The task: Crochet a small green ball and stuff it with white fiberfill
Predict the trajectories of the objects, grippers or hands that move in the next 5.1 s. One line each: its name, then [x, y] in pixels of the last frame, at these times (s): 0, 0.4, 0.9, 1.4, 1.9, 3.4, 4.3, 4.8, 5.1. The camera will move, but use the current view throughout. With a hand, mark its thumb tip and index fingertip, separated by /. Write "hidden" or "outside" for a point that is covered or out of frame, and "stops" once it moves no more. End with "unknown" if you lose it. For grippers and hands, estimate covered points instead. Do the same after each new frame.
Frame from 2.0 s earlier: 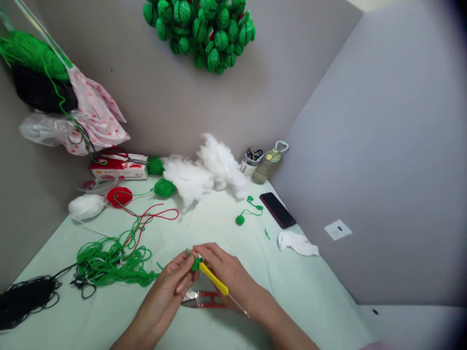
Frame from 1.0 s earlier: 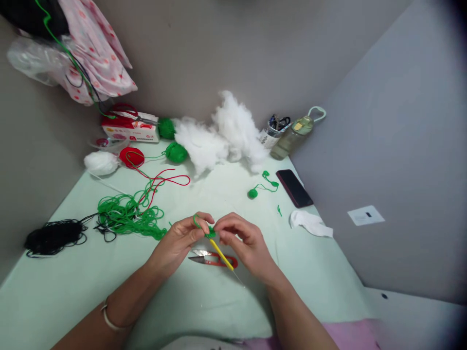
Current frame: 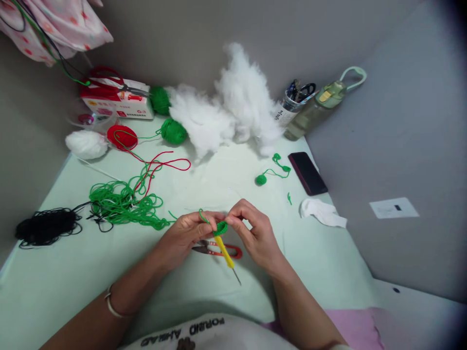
small green crochet piece: [220, 228] [217, 240] [192, 214] [204, 225] [208, 229] [218, 251] [246, 274] [226, 302] [237, 275]
yellow-handled crochet hook: [225, 253] [208, 273] [190, 241] [199, 249] [206, 251] [269, 265] [291, 262] [281, 286] [304, 301]
red thread snips: [217, 250] [217, 250] [208, 236] [227, 223] [227, 225] [229, 236] stops
left hand: [216, 224]/[213, 230] [217, 234]/[215, 238] [193, 209]/[190, 211] [203, 219]/[200, 222] [208, 226]/[205, 227] [218, 253]/[216, 240] [189, 244]/[185, 215] [161, 240]/[212, 239] [230, 267]/[242, 252]
right hand: [228, 216]/[230, 227] [228, 219]/[229, 229] [217, 242]/[216, 243] [221, 225]/[215, 225] [220, 226]/[211, 230] [231, 250]/[224, 245] [260, 270]/[253, 258] [240, 290]/[238, 279] [247, 271]/[246, 278]

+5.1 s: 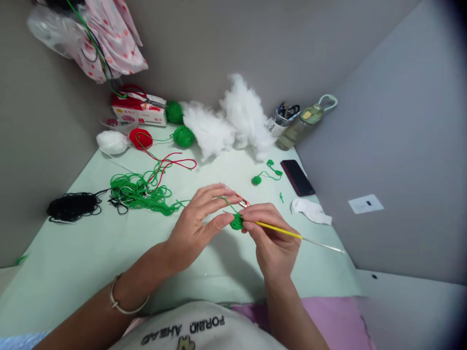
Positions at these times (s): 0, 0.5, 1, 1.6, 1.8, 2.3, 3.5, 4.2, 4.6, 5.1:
small green crochet piece: [237, 222] [231, 214] [229, 211] [228, 217] [231, 217] [228, 216] [224, 215] [227, 217] [221, 217] [219, 211]
yellow-handled crochet hook: [280, 230] [270, 246] [264, 242] [281, 216] [274, 222] [273, 217] [272, 217] [266, 216] [270, 209] [277, 225]
left hand: [233, 215]/[240, 209] [234, 217]/[232, 188] [232, 210]/[223, 185] [230, 213]/[235, 195] [235, 214]/[237, 195] [231, 212]/[235, 196] [227, 213]/[229, 193] [229, 214]/[233, 200] [223, 216]/[228, 199] [223, 212]/[227, 196]
right hand: [244, 220]/[243, 219] [241, 227]/[235, 220] [240, 226]/[233, 223] [261, 215]/[251, 215] [247, 217]/[238, 213] [252, 213]/[242, 211] [251, 213]/[238, 213] [244, 211]/[235, 210] [253, 209]/[240, 211] [246, 217]/[236, 213]

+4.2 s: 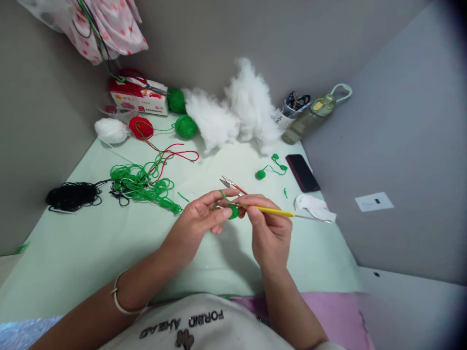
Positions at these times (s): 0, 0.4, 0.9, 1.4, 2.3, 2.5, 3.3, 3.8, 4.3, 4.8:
small green crochet piece: [233, 211] [225, 211] [224, 205] [230, 208] [222, 208] [223, 208] [227, 208] stops
yellow-handled crochet hook: [275, 212] [279, 204] [287, 221] [273, 225] [269, 238] [254, 247] [279, 209] [280, 199] [245, 254] [265, 232]
left hand: [235, 208]/[239, 194] [228, 210]/[233, 193] [228, 207]/[233, 189] [230, 204]/[236, 191] [229, 209]/[229, 188] [231, 205]/[236, 190] [230, 205]/[234, 188] [226, 210]/[233, 196] [231, 208]/[233, 190] [232, 209]/[232, 187]
right hand: [251, 206]/[241, 204] [260, 203]/[247, 205] [253, 212]/[242, 207] [247, 211]/[239, 205] [240, 220]/[228, 212] [236, 219]/[226, 212] [255, 205]/[244, 205] [264, 199]/[249, 205] [236, 222]/[225, 215] [240, 214]/[230, 207]

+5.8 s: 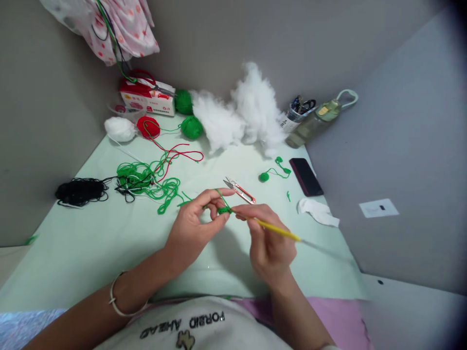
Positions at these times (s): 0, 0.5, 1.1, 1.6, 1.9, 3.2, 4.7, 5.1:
small green crochet piece: [224, 211] [235, 214] [237, 214] [232, 213] [228, 209] [236, 214] [228, 206] [232, 214]
yellow-handled crochet hook: [279, 230] [283, 213] [278, 210] [285, 204] [255, 252] [278, 200] [292, 222] [282, 215]
left hand: [228, 214]/[234, 193] [237, 211]/[241, 190] [237, 212]/[241, 192] [235, 213]/[239, 194] [235, 212]/[237, 188] [239, 214]/[241, 194] [231, 204]/[238, 192] [233, 212]/[240, 190]
right hand: [249, 219]/[237, 211] [260, 209]/[250, 208] [259, 206]/[247, 206] [266, 205]/[251, 208] [241, 224]/[228, 214] [265, 197]/[253, 202] [259, 212]/[250, 206] [258, 209]/[246, 209]

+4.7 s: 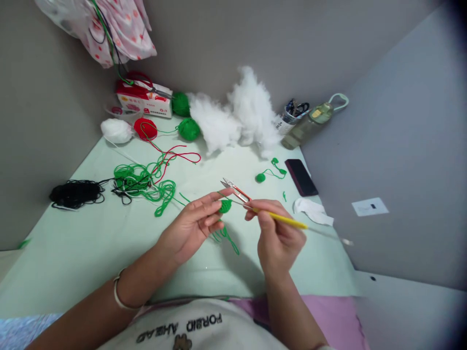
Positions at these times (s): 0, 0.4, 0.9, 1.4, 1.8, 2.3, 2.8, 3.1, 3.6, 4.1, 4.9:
small green crochet piece: [225, 206] [229, 214] [221, 221] [234, 221] [226, 217] [230, 216] [224, 209] [230, 214] [346, 228] [284, 214] [244, 215]
yellow-handled crochet hook: [286, 221] [277, 214] [269, 205] [275, 209] [281, 219] [282, 215] [282, 215] [269, 211] [285, 205] [301, 198] [284, 211]
loose tangle of green yarn: [142, 182] [142, 182] [142, 182] [142, 182] [142, 182] [142, 182] [142, 182] [142, 182] [152, 192] [116, 180] [116, 180]
left hand: [228, 204]/[235, 193] [230, 212]/[237, 191] [219, 215]/[238, 197] [233, 221]/[237, 199] [226, 218]/[234, 196] [232, 213]/[237, 195] [226, 205]/[232, 199] [235, 212]/[239, 198] [155, 178]/[157, 184] unknown
right hand: [255, 211]/[246, 206] [254, 209]/[243, 208] [258, 201]/[247, 209] [255, 206]/[244, 210] [254, 217]/[240, 218] [258, 211]/[245, 212] [253, 209]/[244, 206] [248, 205]/[239, 207] [344, 210]/[349, 212] [298, 196]/[290, 201] [263, 205]/[252, 207]

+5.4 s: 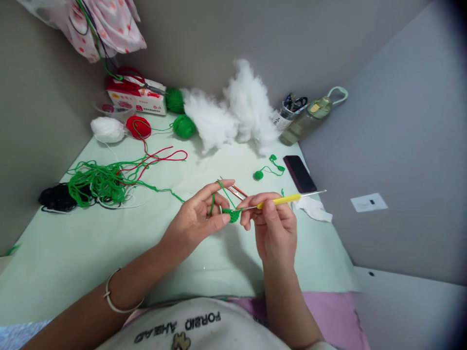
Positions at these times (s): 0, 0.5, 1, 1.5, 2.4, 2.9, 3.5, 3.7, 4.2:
small green crochet piece: [232, 216] [232, 208] [231, 211] [232, 213] [224, 210] [222, 210] [220, 207] [230, 214] [223, 212]
yellow-handled crochet hook: [282, 200] [245, 254] [279, 218] [273, 209] [288, 226] [286, 231] [289, 219] [271, 216] [283, 216]
left hand: [231, 214]/[233, 183] [234, 208]/[231, 183] [235, 209]/[231, 183] [234, 210]/[238, 190] [229, 210]/[228, 189] [229, 208]/[232, 190] [226, 204]/[233, 194] [231, 209]/[235, 193] [227, 211]/[229, 193]
right hand: [267, 199]/[253, 206] [236, 220]/[224, 213] [245, 210]/[236, 205] [252, 204]/[243, 204] [254, 218]/[243, 213] [250, 218]/[239, 212] [254, 211]/[244, 208] [250, 208]/[240, 208] [259, 210]/[245, 210]

